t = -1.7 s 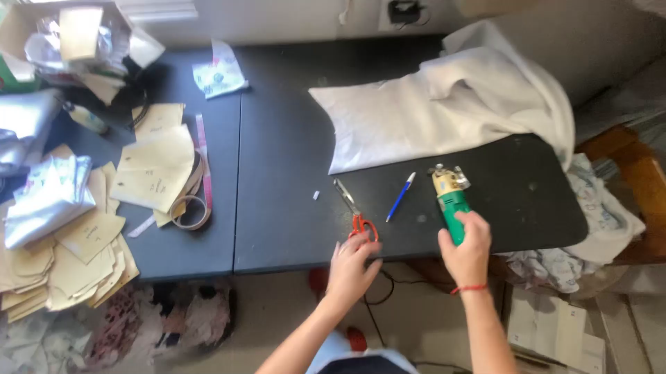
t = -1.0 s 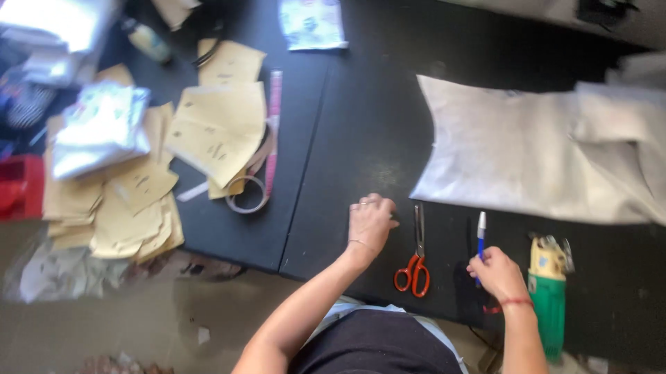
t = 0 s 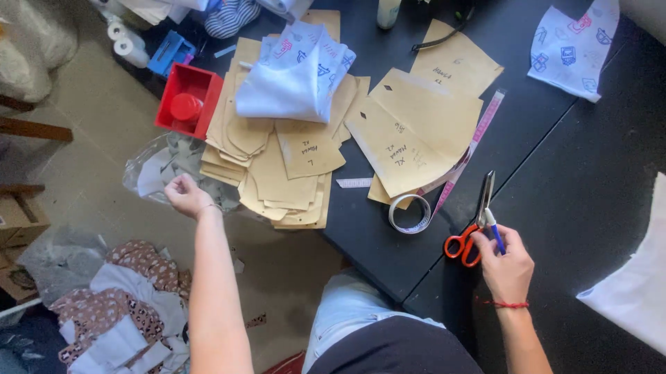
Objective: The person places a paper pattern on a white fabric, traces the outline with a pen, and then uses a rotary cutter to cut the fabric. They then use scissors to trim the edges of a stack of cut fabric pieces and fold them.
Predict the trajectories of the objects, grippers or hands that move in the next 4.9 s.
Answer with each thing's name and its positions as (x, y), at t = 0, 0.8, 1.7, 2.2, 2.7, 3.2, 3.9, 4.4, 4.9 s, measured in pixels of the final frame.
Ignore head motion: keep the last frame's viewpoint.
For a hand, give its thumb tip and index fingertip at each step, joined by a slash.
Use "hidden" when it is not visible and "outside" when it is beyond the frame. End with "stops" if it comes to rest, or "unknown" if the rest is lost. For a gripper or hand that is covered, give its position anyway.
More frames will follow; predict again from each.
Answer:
blue and white pen: (496, 234) (585, 182) outside outside outside outside outside (661, 292) outside
wide XL paper sleeve pattern: (413, 130) (525, 149) (538, 195) (538, 195) (538, 195) (538, 195) (538, 195) (538, 195) (653, 262)
size 2 paper sleeve pattern: hidden (422, 136) outside outside outside outside outside (453, 158) (468, 175)
left hand: (183, 177)/(182, 180) (356, 169)/(362, 167) (664, 333)/outside outside outside outside outside (463, 188)/(433, 172) (643, 256)/(661, 244)
right hand: (476, 236)/(488, 231) (560, 195)/(566, 194) outside outside outside outside outside (637, 287)/(614, 286) outside

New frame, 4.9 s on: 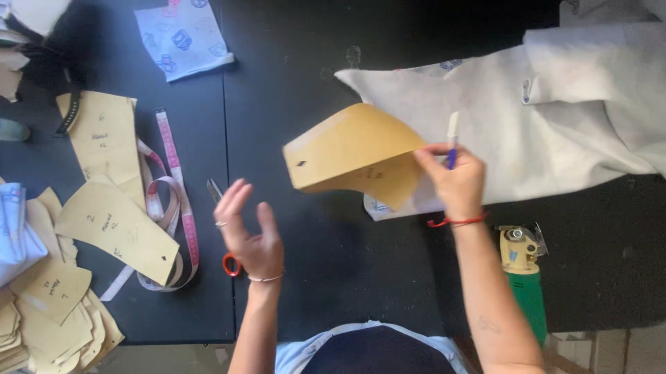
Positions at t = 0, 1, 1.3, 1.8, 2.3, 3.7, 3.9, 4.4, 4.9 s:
blue and white pen: (453, 142) (534, 86) (365, 162) (513, 132) (517, 134) (529, 118) (516, 121) (552, 182) (435, 83)
wide XL paper sleeve pattern: (359, 156) (569, 139) (441, 131) (435, 140) (437, 139) (427, 133) (427, 132) (428, 133) (432, 145)
left hand: (264, 200)/(252, 187) (364, 176)/(373, 173) (378, 169)/(383, 160) (382, 162)/(373, 161) (386, 163)/(386, 129) (482, 166)/(486, 106) (482, 165)/(485, 103) (477, 165)/(474, 107) (427, 157)/(405, 95)
right hand: (416, 153)/(427, 149) (567, 71)/(546, 72) (385, 140)/(388, 149) (490, 146)/(500, 137) (492, 144)/(499, 138) (519, 105)/(527, 99) (509, 112)/(511, 103) (534, 163)/(531, 165) (409, 79)/(409, 74)

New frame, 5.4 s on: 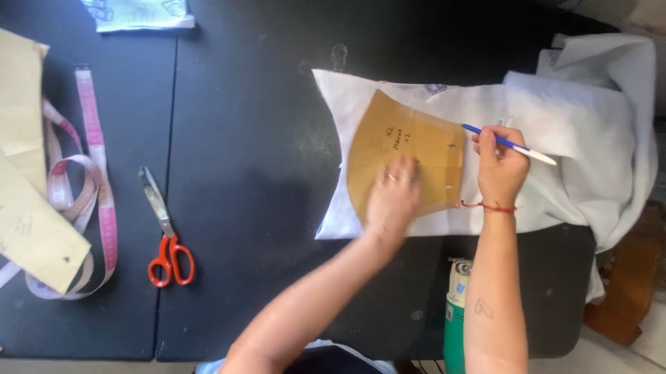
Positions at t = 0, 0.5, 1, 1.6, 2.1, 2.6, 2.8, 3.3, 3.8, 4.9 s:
blue and white pen: (509, 144) (381, 191) (400, 95) (451, 191) (463, 209) (539, 268) (522, 284) stops
wide XL paper sleeve pattern: (404, 156) (413, 154) (403, 165) (412, 156) (412, 164) (417, 170) (423, 177) outside outside hidden
left hand: (414, 186)/(419, 169) (420, 216)/(424, 196) (417, 211)/(424, 184) (380, 217)/(395, 184) (376, 227)/(406, 179) (372, 186)/(354, 142) (378, 182)/(363, 158) outside outside outside
right hand: (486, 131)/(488, 129) (370, 218)/(369, 210) (375, 115)/(375, 108) (438, 187)/(437, 186) (445, 213)/(442, 209) (526, 270)/(532, 290) (524, 280)/(536, 287) outside outside outside

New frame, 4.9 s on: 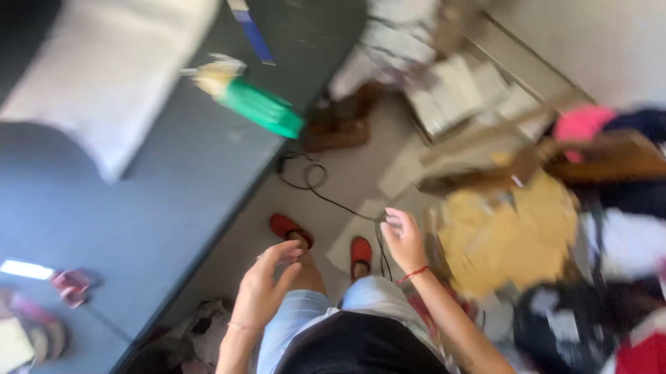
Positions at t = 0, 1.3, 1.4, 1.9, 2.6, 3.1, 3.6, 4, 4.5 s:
green electric rotary cutter: (248, 99) (240, 89) (230, 80) (196, 63) (119, 21) (80, 10) (245, 133) (216, 151) (176, 165)
white fabric sleeve piece: hidden hidden hidden hidden (62, 87) (48, 99) (48, 169) (60, 170) (65, 176)
left hand: (297, 267)/(299, 247) (145, 93)/(135, 76) (152, 97)/(139, 75) (151, 98)/(137, 75) (136, 96)/(131, 85) (114, 133)/(120, 130) (128, 216)/(128, 210) (142, 222)/(140, 213) (145, 224)/(146, 219)
right hand: (386, 225)/(388, 210) (201, 92)/(221, 73) (187, 86)/(212, 65) (144, 70)/(176, 51) (58, 36)/(96, 17) (26, 38)/(59, 17) (220, 154)/(216, 135) (191, 179)/(190, 154) (146, 201)/(148, 173)

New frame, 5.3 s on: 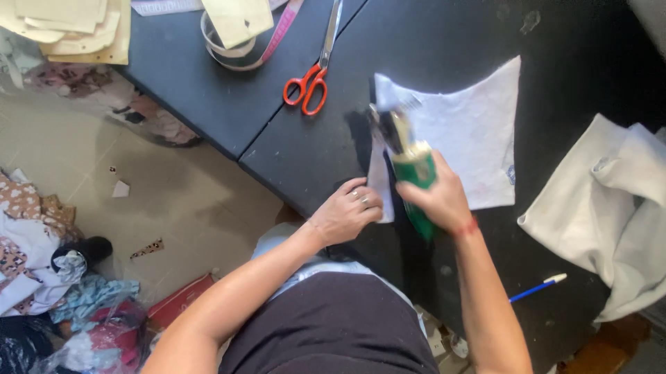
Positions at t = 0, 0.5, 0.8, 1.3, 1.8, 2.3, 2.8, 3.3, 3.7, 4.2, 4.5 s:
green electric rotary cutter: (412, 171) (497, 291) (501, 266) (512, 237) (523, 198) (534, 158) (526, 242) (466, 341) (417, 298) (425, 272) (431, 247)
white fabric sleeve piece: (460, 140) (461, 144) (452, 136) (451, 136) (447, 132) (444, 129) (445, 132) (471, 192) (474, 191) stops
short white fabric strip: (379, 177) (348, 181) stops
left hand: (380, 214)/(375, 217) (411, 207)/(412, 210) (466, 206)/(482, 196) (465, 208)/(481, 198) (465, 207)/(483, 198) (462, 210)/(482, 197) (444, 186)/(446, 186) (436, 238)/(447, 238) (395, 219)/(402, 221) (396, 219)/(401, 222) (404, 213)/(398, 215)
right hand: (392, 188)/(413, 163) (482, 290)/(493, 284) (483, 262)/(501, 258) (497, 229)/(512, 228) (505, 195)/(522, 195) (512, 155)/(527, 157) (504, 246)/(521, 234) (451, 336)/(465, 326) (398, 295)/(419, 290) (406, 268)/(429, 266) (412, 238)/(432, 242)

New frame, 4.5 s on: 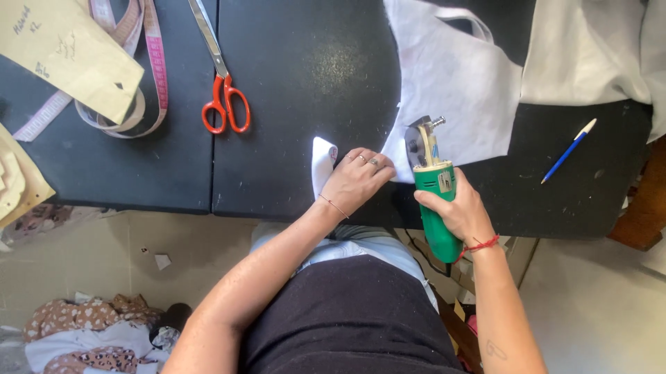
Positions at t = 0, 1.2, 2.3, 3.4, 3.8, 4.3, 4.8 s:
green electric rotary cutter: (435, 190) (427, 91) (579, 218) hidden hidden hidden hidden
white fabric sleeve piece: (454, 93) (452, 118) (452, 118) (452, 118) hidden hidden hidden
long curved white fabric offcut: hidden (386, 90) (363, 75) (84, 250) outside outside hidden
left hand: (392, 171)/(388, 175) (355, 165)/(349, 164) (317, 23)/(314, 19) (92, 275)/(70, 271) outside outside outside
right hand: (410, 195)/(435, 181) (400, 71)/(431, 91) (551, 229)/(595, 235) (390, 37)/(396, 38) outside outside (96, 180)/(98, 168)

